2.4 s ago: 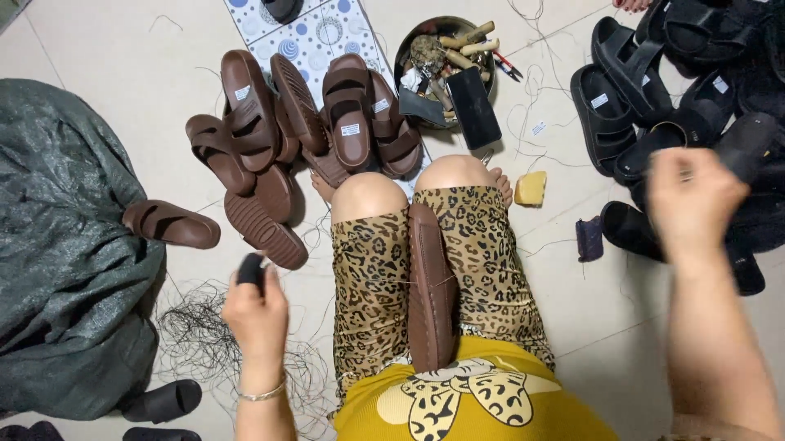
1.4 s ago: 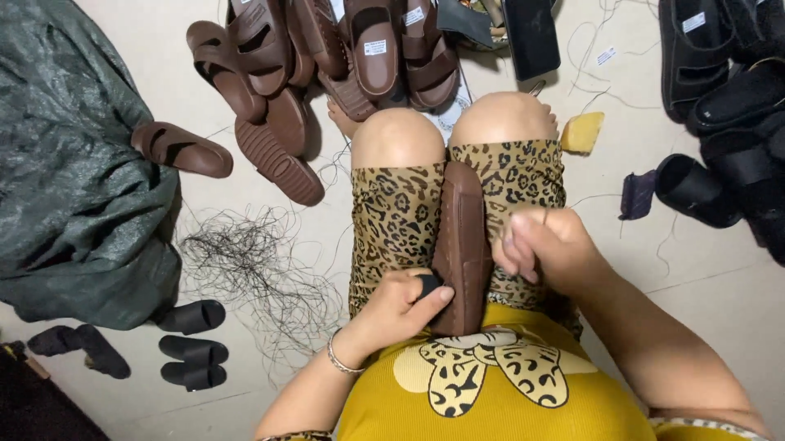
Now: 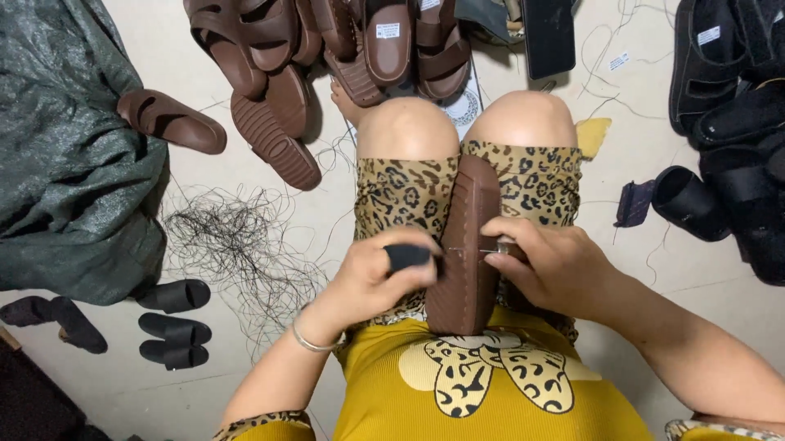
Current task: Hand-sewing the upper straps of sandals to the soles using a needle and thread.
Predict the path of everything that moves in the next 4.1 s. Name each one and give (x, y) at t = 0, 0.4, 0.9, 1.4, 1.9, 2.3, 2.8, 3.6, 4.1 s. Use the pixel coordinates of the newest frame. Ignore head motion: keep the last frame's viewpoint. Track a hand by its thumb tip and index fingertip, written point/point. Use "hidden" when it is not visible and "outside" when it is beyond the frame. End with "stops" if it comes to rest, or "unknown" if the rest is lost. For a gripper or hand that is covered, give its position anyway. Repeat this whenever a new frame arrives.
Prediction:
sewing awl: (505, 249) (540, 250) (533, 245) (499, 293) (620, 239) (721, 194) (528, 262) (519, 239) (493, 235)
brown sewing thread: (449, 252) (485, 247) (476, 241) (444, 245) (448, 233) hidden hidden hidden hidden
left hand: (430, 266)/(430, 251) (450, 255)/(450, 237) (413, 235)/(411, 204) (428, 248)/(425, 223) (374, 225)/(370, 212) (373, 233)/(368, 203) (453, 264)/(431, 234) (452, 271)/(449, 191) (468, 270)/(463, 187)
right hand: (490, 254)/(485, 226) (555, 256)/(518, 226) (504, 251)/(506, 264) (510, 293)/(495, 281) (541, 205)/(535, 213) (700, 175)/(713, 151) (508, 282)/(492, 285) (524, 265)/(489, 233) (512, 260)/(494, 237)

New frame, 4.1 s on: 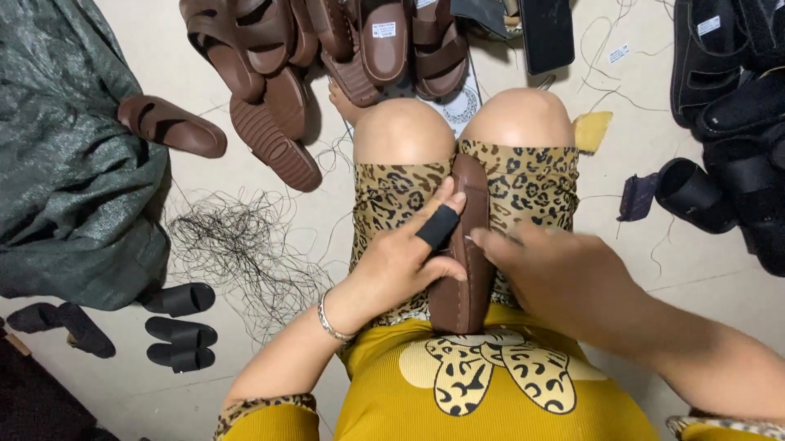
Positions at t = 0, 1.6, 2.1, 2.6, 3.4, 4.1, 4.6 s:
sewing awl: (491, 241) hidden (533, 255) (526, 244) (515, 227) (514, 236) (632, 253)
brown sewing thread: hidden hidden hidden hidden hidden (456, 260) (497, 245)
left hand: (467, 278)/(458, 195) (450, 267)/(441, 257) (416, 265)/(448, 250) (278, 60)/(312, 68) (457, 270)/(454, 185) (429, 267)/(442, 255) (429, 232)/(426, 199)
right hand: (510, 266)/(491, 243) (561, 198)/(562, 192) (518, 267)/(507, 228) (578, 192)/(573, 245) (531, 252)/(489, 230) (497, 243)/(489, 205) (613, 254)/(579, 211)

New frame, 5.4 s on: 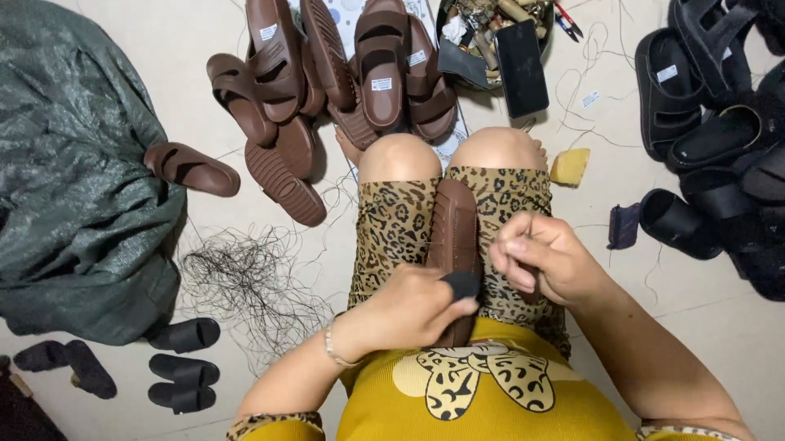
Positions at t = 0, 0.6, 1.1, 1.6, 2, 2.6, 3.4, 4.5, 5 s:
sewing awl: (527, 240) hidden hidden hidden (513, 238) (471, 230) (642, 219) hidden hidden
brown sewing thread: (481, 251) (471, 257) hidden hidden hidden (436, 233) (489, 219) (550, 201) (458, 224)
left hand: (473, 307)/(439, 314) (410, 288)/(421, 296) (375, 34)/(403, 42) (311, 131)/(300, 114) (446, 264)/(442, 177) (455, 262)/(449, 186) (403, 227)/(407, 197) (427, 247)/(416, 240) (422, 95)/(421, 93)

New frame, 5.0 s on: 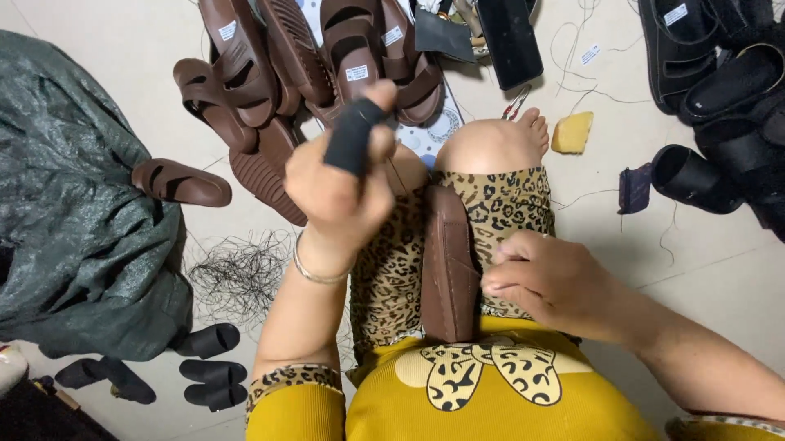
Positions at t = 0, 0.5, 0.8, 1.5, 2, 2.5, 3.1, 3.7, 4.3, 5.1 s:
sewing awl: hidden (609, 177) (515, 232) (471, 235) (483, 238) (543, 231) (542, 229) (542, 228) (593, 199) (509, 232)
brown sewing thread: (442, 245) hidden hidden hidden (424, 242) (467, 240) (482, 207) (504, 157) (501, 132) (487, 135)
left hand: (374, 126)/(376, 118) (274, 140)/(259, 154) (440, 275)/(435, 191) (450, 265)/(436, 195) (402, 282)/(413, 272) (421, 286)/(421, 274) (428, 319)/(440, 312) (420, 146)/(424, 114) (277, 139)/(263, 140) (441, 267)/(437, 191)
right hand: (499, 287)/(492, 292) (578, 185)/(580, 141) (506, 260)/(468, 239) (506, 257)/(467, 231) (473, 252)/(460, 221) (512, 255)/(501, 246) (460, 270)/(453, 266) (502, 275)/(483, 273) (568, 193)/(558, 149) (517, 255)/(462, 232)

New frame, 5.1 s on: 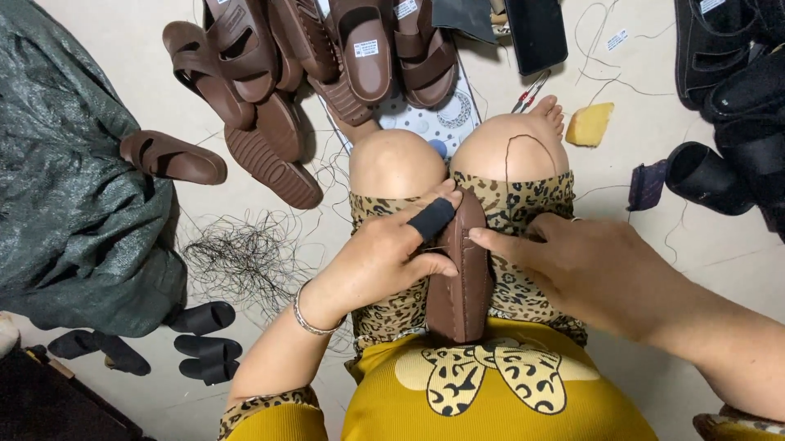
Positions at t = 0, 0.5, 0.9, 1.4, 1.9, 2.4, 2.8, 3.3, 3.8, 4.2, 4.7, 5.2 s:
brown sandal: (459, 267) (459, 263) (454, 280) (457, 277) (465, 250) (462, 265) (462, 265) (462, 265) (461, 275) (460, 252) (455, 268) (463, 256)
sewing awl: (530, 238) (476, 226) (508, 233) (632, 257) (577, 218) (495, 267) hidden hidden hidden hidden (558, 263) (534, 254)
brown sewing thread: (521, 137) (521, 137) (514, 146) (528, 148) (512, 171) (466, 244) (541, 205) (426, 190) hidden hidden hidden hidden
left hand: (457, 273)/(457, 192) (464, 262)/(453, 185) (422, 287)/(431, 277) (386, 229)/(376, 209) (479, 267)/(473, 286) (445, 307)/(454, 308) (429, 288)/(447, 287) (349, 23)/(384, 30) (424, 286)/(395, 281) (481, 309)/(443, 254) (445, 285)/(440, 219) (466, 273)/(461, 197)
right hand: (535, 262)/(480, 235) (484, 237)/(491, 225) (494, 248)/(486, 210) (617, 261)/(579, 231) (540, 224)/(535, 234) (487, 238)/(472, 228) (671, 151)/(667, 138) (538, 252)/(522, 282) (482, 290)/(482, 256) (458, 283)/(470, 251) (540, 277)/(522, 238) (542, 263)/(495, 250)

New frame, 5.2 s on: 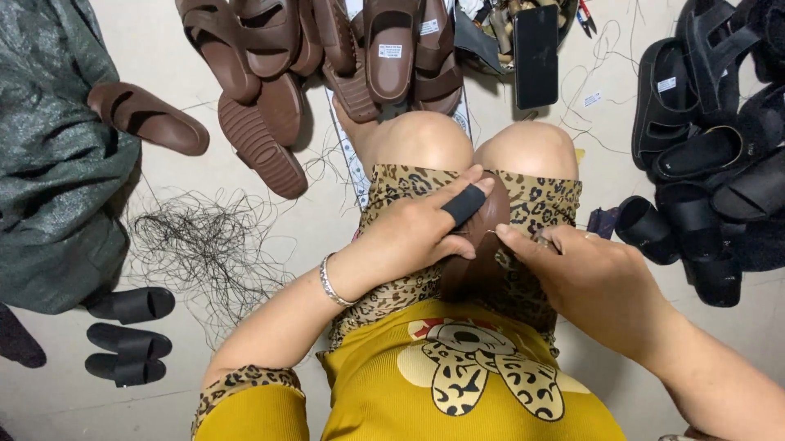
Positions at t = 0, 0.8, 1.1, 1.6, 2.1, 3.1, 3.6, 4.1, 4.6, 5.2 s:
brown sandal: (476, 239) (486, 242) (489, 239) (485, 213) (507, 231) (507, 231) (507, 231) (495, 239) (495, 242) (501, 241)
sewing awl: (543, 241) (523, 228) (537, 239) (540, 254) (543, 269) (545, 259) (545, 254) (538, 253) (507, 239) (522, 244)
brown sewing thread: hidden (476, 231) (497, 229) (527, 226) (507, 203) (455, 146) hidden hidden hidden (490, 240)
left hand: (474, 257)/(487, 180) (453, 262)/(468, 251) (472, 238)/(469, 231) (502, 257)/(490, 275) (499, 311)/(495, 310) (408, 7)/(439, 23) (459, 219)/(454, 152) (486, 254)/(493, 180) (472, 248)/(477, 195) (476, 251)/(476, 245)
right hand: (546, 253)/(510, 234) (509, 236)/(513, 203) (551, 249)/(537, 218) (593, 245)/(586, 255) (506, 267)/(485, 254) (565, 223)/(544, 251) (545, 268)/(516, 235) (542, 274)/(506, 238) (503, 247)/(502, 227) (505, 250)/(517, 228)

